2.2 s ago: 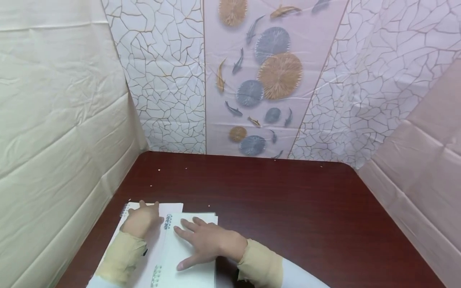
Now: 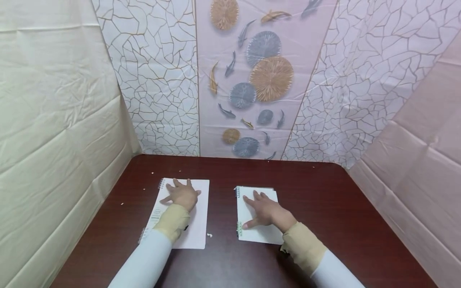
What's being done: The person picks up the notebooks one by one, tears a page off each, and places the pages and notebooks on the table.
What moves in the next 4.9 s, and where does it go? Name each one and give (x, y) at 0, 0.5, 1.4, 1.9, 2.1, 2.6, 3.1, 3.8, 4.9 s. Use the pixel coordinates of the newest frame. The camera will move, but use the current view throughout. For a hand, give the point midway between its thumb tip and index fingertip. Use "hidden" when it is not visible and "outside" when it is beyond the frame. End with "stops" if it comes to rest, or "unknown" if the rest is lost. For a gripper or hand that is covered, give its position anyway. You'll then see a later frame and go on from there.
small notebook with translucent cover: (259, 214) (282, 209) (294, 207) stops
left hand: (199, 183) (202, 180) (206, 190) (207, 190) (202, 188) (214, 191) (213, 192) (185, 164) (119, 179)
right hand: (248, 211) (271, 205) (280, 195) (231, 183) (227, 186) (220, 197) (212, 197) (207, 201) (210, 201)

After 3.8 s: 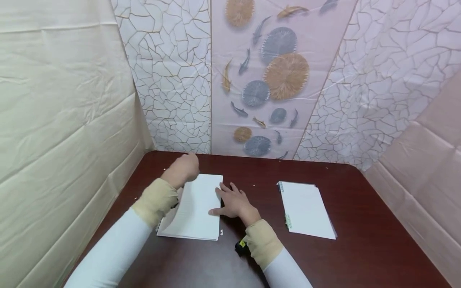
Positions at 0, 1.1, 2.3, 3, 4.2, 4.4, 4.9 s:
large pink spiral notebook: (193, 206) (182, 205) (184, 204) (178, 205) stops
left hand: (197, 162) (134, 174) unknown

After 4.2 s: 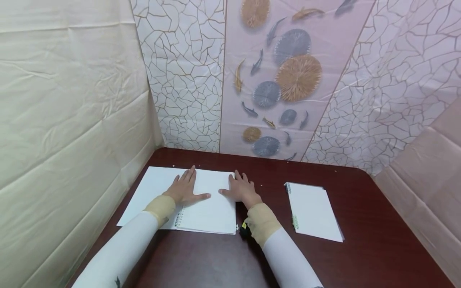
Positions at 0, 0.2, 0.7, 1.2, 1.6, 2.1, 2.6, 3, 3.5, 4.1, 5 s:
white notebook page: (209, 202) (209, 202) (209, 199) (210, 199) (212, 202) (210, 200) (210, 198) (211, 200) (212, 202) (216, 200) (218, 205)
right hand: (229, 182) (229, 181) (226, 177) (234, 178) (236, 182) (232, 187) (232, 191) (234, 194) (236, 196) (237, 198) (239, 202)

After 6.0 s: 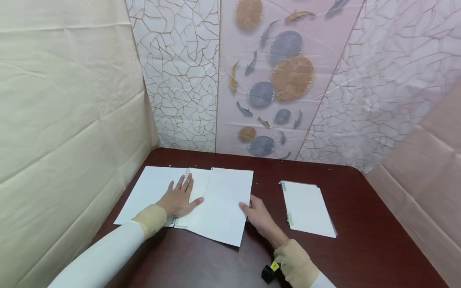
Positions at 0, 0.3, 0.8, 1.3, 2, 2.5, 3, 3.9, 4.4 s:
white notebook page: (224, 205) (230, 202) (247, 189) (253, 192) (254, 198) stops
right hand: (243, 200) (250, 197) (265, 182) (269, 186) (274, 186) (243, 175) (229, 190) stops

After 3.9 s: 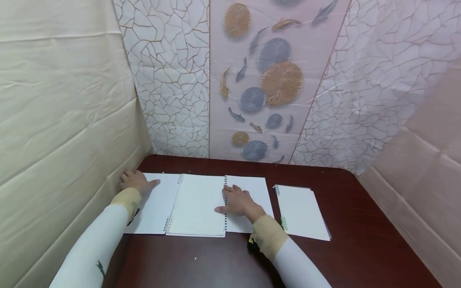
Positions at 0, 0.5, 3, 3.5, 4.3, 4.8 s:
large pink spiral notebook: (176, 204) (176, 204) (189, 203) (197, 204) stops
left hand: (153, 179) (153, 181) (166, 164) (186, 164) (216, 183) (226, 192)

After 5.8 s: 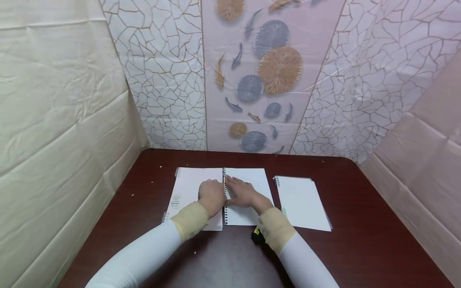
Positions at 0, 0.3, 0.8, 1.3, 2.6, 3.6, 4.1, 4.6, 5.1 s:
left hand: (224, 196) (222, 196) (217, 156) (211, 162) (259, 173) (295, 204) (296, 205) (296, 204) (296, 187)
right hand: (229, 190) (229, 189) (249, 164) (251, 160) (286, 161) (320, 193) (324, 199) (326, 196) (321, 189)

